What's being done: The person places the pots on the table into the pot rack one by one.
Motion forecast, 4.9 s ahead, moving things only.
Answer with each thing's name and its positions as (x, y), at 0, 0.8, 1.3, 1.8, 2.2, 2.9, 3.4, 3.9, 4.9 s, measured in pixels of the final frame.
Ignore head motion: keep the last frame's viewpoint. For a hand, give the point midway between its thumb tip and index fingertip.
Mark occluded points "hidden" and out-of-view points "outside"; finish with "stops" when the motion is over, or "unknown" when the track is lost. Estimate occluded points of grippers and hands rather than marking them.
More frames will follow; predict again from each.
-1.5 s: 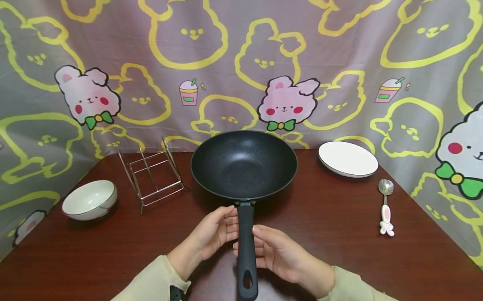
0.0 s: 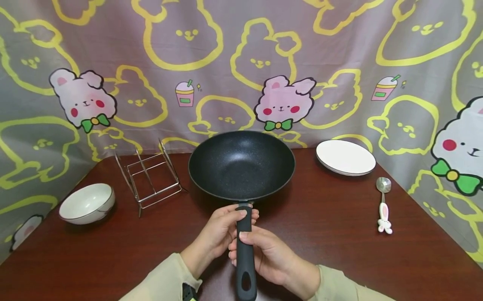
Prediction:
black wok with long handle: (241, 169) (243, 167) (241, 156) (237, 146) (230, 136) (214, 125) (200, 113) (177, 99) (110, 101)
left hand: (250, 211) (251, 211) (251, 205) (247, 199) (242, 191) (230, 183) (218, 186) (203, 186) (172, 186)
right hand: (237, 236) (238, 239) (239, 237) (236, 233) (233, 224) (230, 236) (215, 243) (196, 247) (175, 240)

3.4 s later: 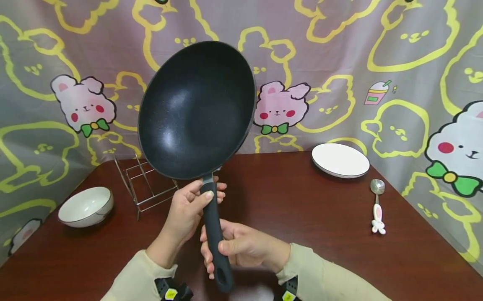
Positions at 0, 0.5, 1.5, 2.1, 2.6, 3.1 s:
black wok with long handle: (198, 116) (175, 103) (111, 105) (104, 120) (104, 131) (110, 142)
left hand: (215, 187) (200, 187) (170, 188) (164, 192) (163, 198) (163, 199)
right hand: (211, 242) (193, 246) (173, 241) (169, 243) stops

